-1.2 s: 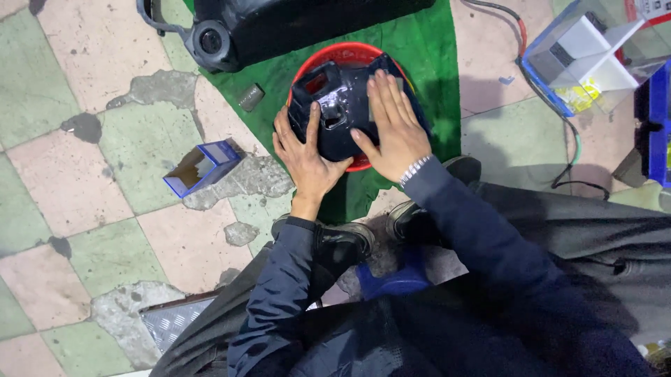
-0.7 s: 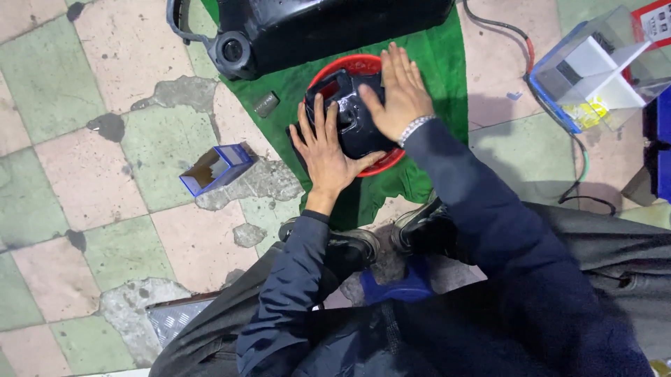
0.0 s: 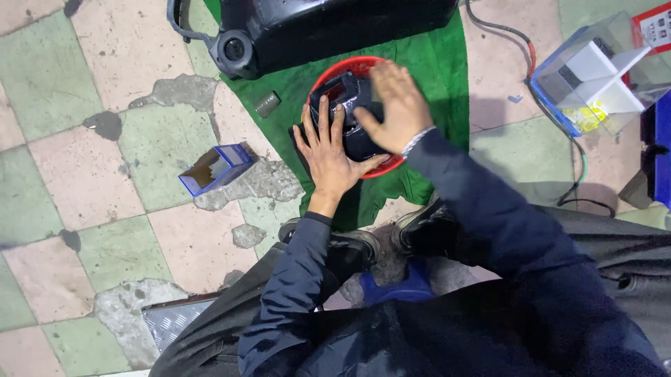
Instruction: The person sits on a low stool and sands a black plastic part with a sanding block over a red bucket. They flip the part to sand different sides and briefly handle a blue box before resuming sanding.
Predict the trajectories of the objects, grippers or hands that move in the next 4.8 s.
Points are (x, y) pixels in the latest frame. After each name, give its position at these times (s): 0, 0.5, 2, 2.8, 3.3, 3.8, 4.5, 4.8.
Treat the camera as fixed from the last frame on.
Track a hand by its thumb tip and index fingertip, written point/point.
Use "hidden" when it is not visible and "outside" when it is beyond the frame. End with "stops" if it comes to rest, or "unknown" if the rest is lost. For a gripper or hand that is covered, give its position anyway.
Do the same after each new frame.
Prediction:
black plastic part: (348, 115) (346, 120) (368, 115) (367, 113) (373, 114) (370, 112) (371, 116) (362, 114)
gray sandpaper pad: hidden (352, 93) (423, 130) (423, 144) (429, 144) (414, 139) (414, 97) (411, 102)
left hand: (390, 156)/(340, 105) (391, 159)/(342, 107) (387, 161)/(343, 106) (382, 154)/(339, 107) (382, 155)/(341, 108) (387, 157)/(340, 105) (371, 148)/(344, 107) (387, 153)/(341, 105)
right hand: (361, 109)/(374, 67) (344, 109)/(354, 72) (400, 154)/(431, 112) (405, 168)/(434, 127) (415, 164)/(439, 127) (388, 173)/(425, 122) (367, 145)/(391, 88) (371, 102)/(396, 50)

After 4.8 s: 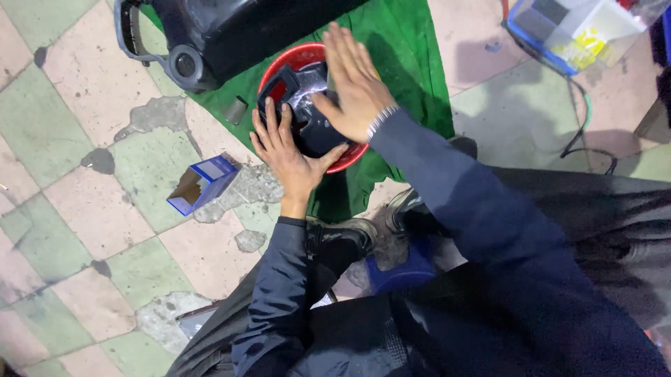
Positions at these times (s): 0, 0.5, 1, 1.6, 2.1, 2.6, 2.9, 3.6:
black plastic part: (312, 109) (322, 106) (326, 104) (320, 107) (318, 106) (317, 107) (322, 107) (315, 112)
gray sandpaper pad: (358, 86) (354, 96) hidden hidden hidden hidden (366, 113) (329, 69)
right hand: (318, 95)/(328, 34) (340, 142)/(349, 92) (361, 162)/(373, 114) (353, 145)/(371, 96) (332, 110)/(346, 57) (329, 105)/(338, 51) (347, 174)/(346, 123) (315, 122)/(302, 77)

